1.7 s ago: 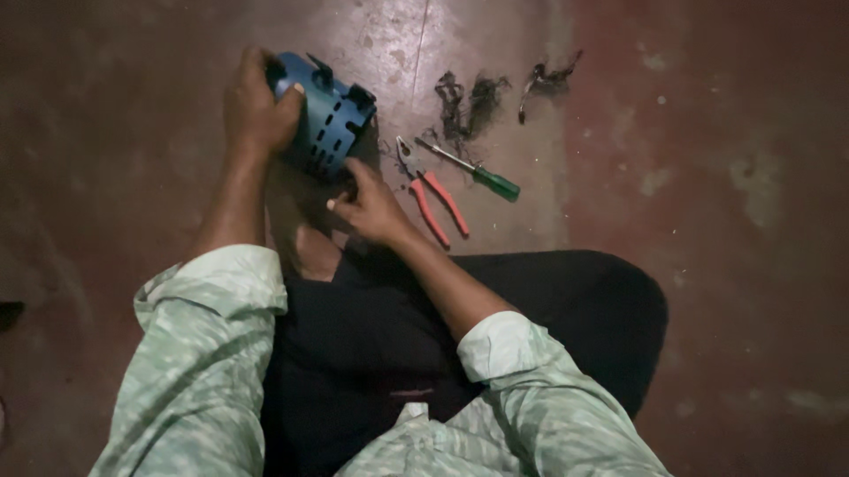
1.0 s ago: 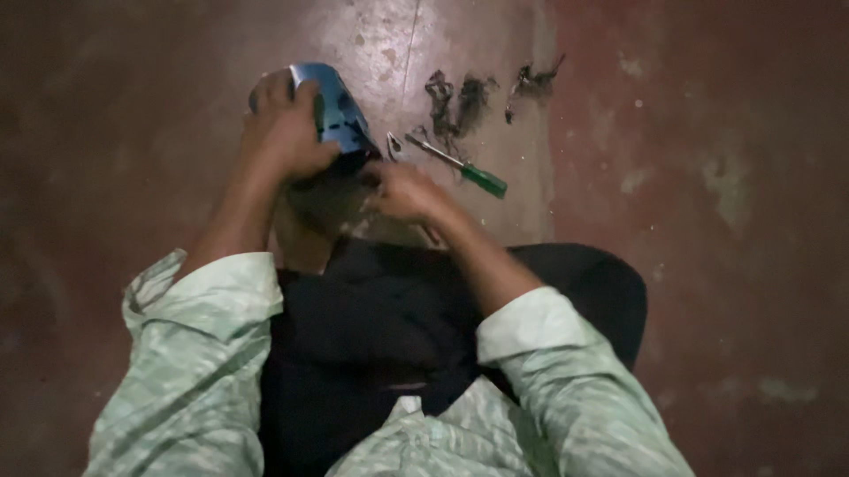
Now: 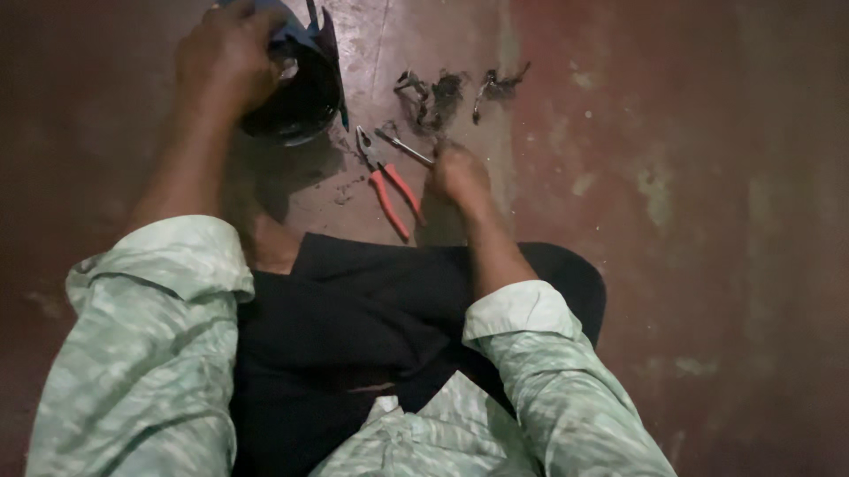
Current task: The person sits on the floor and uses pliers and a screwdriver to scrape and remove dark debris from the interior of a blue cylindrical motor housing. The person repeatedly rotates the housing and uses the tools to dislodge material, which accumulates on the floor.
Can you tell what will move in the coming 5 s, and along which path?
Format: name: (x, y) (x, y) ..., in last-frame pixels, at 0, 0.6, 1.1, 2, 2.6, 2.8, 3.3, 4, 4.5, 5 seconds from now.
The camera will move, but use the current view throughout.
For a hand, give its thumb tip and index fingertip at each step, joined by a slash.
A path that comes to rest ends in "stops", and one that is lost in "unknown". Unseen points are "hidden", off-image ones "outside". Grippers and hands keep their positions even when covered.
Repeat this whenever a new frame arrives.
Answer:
blue cylindrical motor housing: (281, 73) (287, 63) (294, 73) (307, 103) (304, 104) (304, 102) (302, 101) (298, 100) (304, 100) (306, 80)
green-handled screwdriver: (432, 164) (433, 163) (415, 175) (441, 168) (389, 170) (379, 169) (362, 182) (362, 188) (360, 179) (349, 165)
left hand: (276, 57)/(283, 15) (275, 30)/(287, 11) (299, 44)/(302, 44) (323, 67)/(326, 61) (311, 72)/(317, 60) (315, 73)/(321, 60) (302, 77)/(312, 57) (308, 72)/(315, 61) (328, 64)/(326, 64) (312, 40)/(310, 28)
right hand: (436, 166)/(439, 151) (445, 178)/(452, 149) (435, 181)/(447, 167) (468, 186)/(464, 158) (421, 183)/(403, 162) (412, 177)/(394, 162) (384, 198)/(368, 177) (392, 222)/(374, 190) (365, 182)/(377, 187) (374, 206)/(356, 172)

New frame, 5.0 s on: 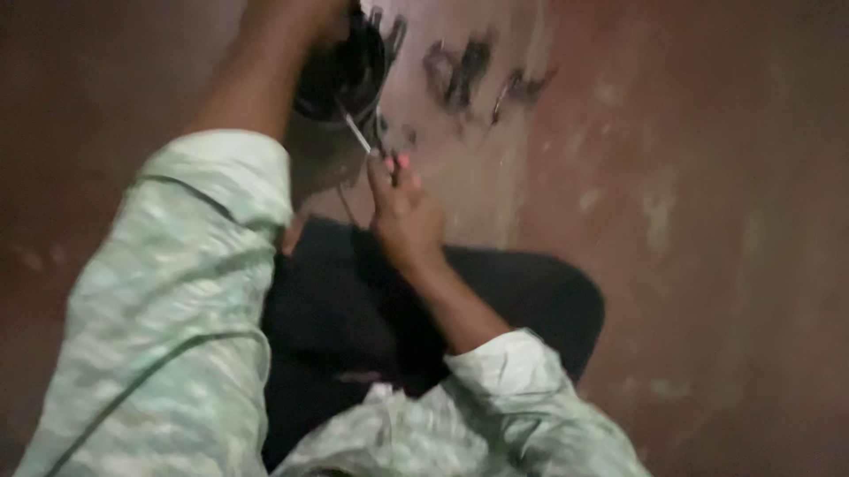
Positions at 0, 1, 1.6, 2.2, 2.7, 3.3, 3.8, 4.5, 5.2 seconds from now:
blue cylindrical motor housing: (332, 56) (308, 58) (316, 65) stops
left hand: (343, 16)/(342, 3) (312, 33)/(331, 12) (348, 30)/outside (352, 45)/outside (340, 50)/(328, 4) stops
right hand: (386, 194)/(372, 159) (380, 178)/(369, 147) (384, 177)/(383, 152) (383, 179)/(386, 153) (372, 185)/(371, 168) (371, 191)/(381, 161) (361, 195)/(374, 161) stops

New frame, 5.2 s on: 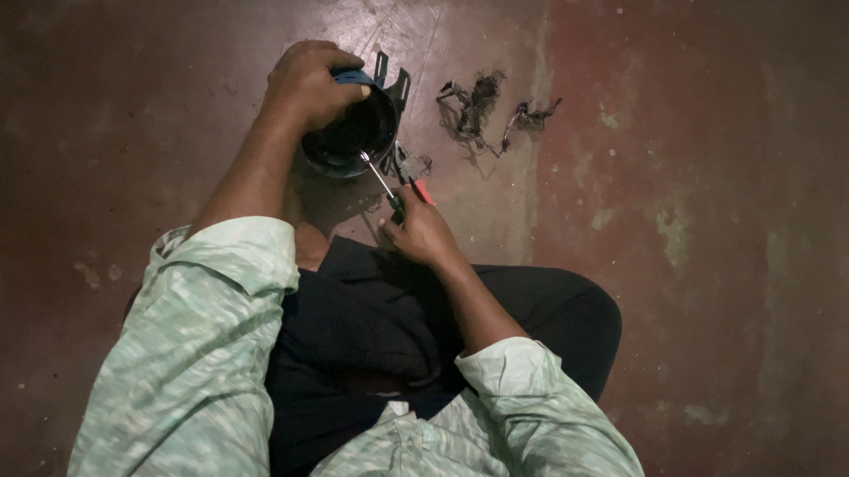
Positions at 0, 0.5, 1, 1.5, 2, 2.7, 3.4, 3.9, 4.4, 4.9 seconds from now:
blue cylindrical motor housing: (340, 113) (342, 104) (281, 117) (296, 116) (304, 127) (306, 122) (301, 122) (304, 126) (282, 130) (301, 141)
green-handled screwdriver: (391, 195) (397, 188) (353, 209) (359, 209) (361, 214) (403, 212) (412, 211) (413, 204) (413, 202) (417, 208)
left hand: (364, 94)/(354, 61) (327, 106)/(311, 61) (298, 74)/(294, 81) (319, 83)/(315, 76) (342, 120)/(325, 67) (338, 112)/(333, 71) (314, 104)/(324, 66) (309, 135)/(321, 94) (261, 143)/(267, 87) (312, 190)/(321, 134)
right hand: (385, 220)/(396, 194) (395, 201)/(390, 177) (359, 225)/(348, 201) (363, 222)/(353, 200) (363, 229)/(355, 211) (407, 228)/(405, 206) (426, 229)/(428, 195) (422, 221)/(429, 192) (413, 211)/(420, 193) (437, 234)/(436, 204)

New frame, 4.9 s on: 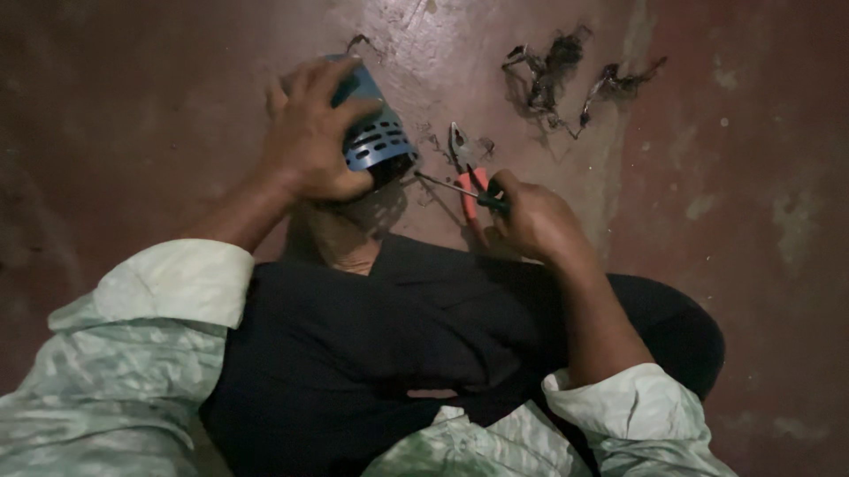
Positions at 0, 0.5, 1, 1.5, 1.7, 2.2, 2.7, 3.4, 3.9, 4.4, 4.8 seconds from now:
green-handled screwdriver: (478, 196) (478, 195) (476, 197) (476, 196) (474, 195) (476, 197) (444, 199) (417, 188) (422, 181) (412, 190) (410, 190)
left hand: (362, 180)/(371, 116) (339, 158)/(345, 89) (339, 154)/(343, 86) (335, 151)/(334, 80) (334, 148)/(334, 77) (332, 149)/(333, 76) (332, 144)/(332, 74) (330, 145)/(330, 75) stops
right hand: (500, 226)/(499, 191) (501, 213)/(500, 187) (504, 218)/(499, 189) (503, 218)/(496, 189) (501, 222)/(495, 187) (498, 219)/(490, 190) (469, 224)/(459, 194) (436, 211)/(428, 190) (441, 204)/(435, 183) (432, 213)/(424, 190) (431, 216)/(421, 188)

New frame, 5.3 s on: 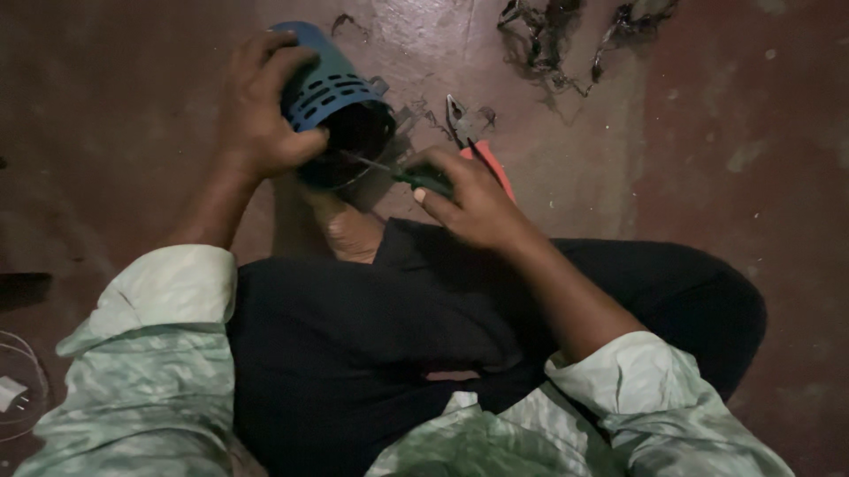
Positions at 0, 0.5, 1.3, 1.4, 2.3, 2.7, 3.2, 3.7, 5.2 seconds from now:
blue cylindrical motor housing: (326, 102) (326, 103) (323, 104) (320, 103) (322, 102) (322, 102) (321, 100) (323, 100) (342, 70)
green-handled screwdriver: (397, 171) (396, 172) (406, 161) (410, 158) (414, 158) (409, 162) (416, 155) (418, 161) (466, 136)
left hand: (317, 129)/(306, 58) (317, 131)/(304, 60) (302, 133)/(297, 58) (301, 133)/(302, 60) (307, 134)/(301, 52) (305, 136)/(300, 53) (304, 135)/(298, 52) (305, 134)/(299, 50) (341, 40)/(348, 2)
right hand: (420, 197)/(411, 170) (418, 195)/(409, 169) (431, 185)/(423, 164) (433, 183)/(427, 162) (440, 183)/(430, 157) (435, 186)/(427, 167) (441, 181)/(432, 155) (444, 186)/(434, 162) (496, 157)/(497, 130)

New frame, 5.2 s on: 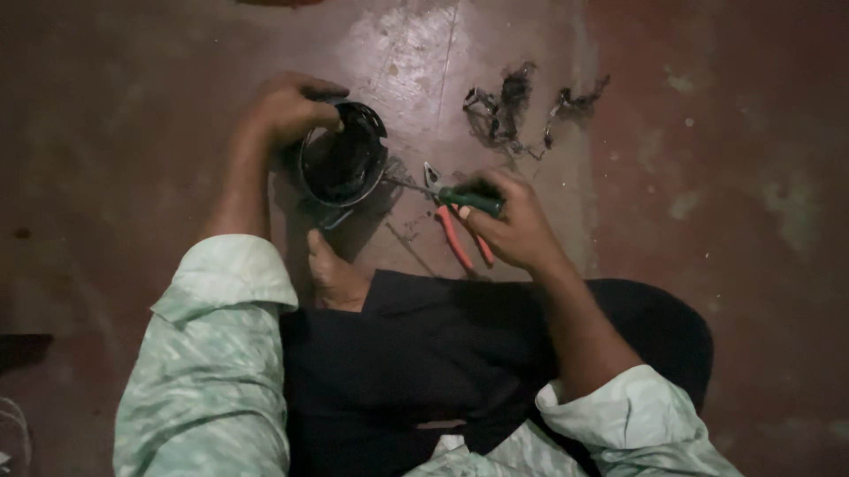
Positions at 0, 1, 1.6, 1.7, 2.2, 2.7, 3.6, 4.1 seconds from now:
blue cylindrical motor housing: (334, 146) (332, 130) (332, 131) (333, 132) (337, 142) (339, 145) (354, 118) (354, 120)
green-handled screwdriver: (439, 195) (443, 188) (440, 189) (440, 190) (437, 193) (438, 193) (466, 160) (476, 174)
left hand: (334, 123)/(340, 93) (348, 86)/(334, 73) (349, 90)/(336, 73) (348, 92)/(337, 75) (350, 106)/(338, 84) (347, 123)/(339, 86) (391, 157)/(385, 99) (327, 169)/(304, 101)
right hand: (466, 211)/(465, 189) (466, 204)/(465, 186) (461, 206)/(461, 185) (461, 206)/(461, 186) (458, 210)/(459, 189) (457, 206)/(460, 191) (475, 184)/(478, 158) (469, 185)/(474, 165)

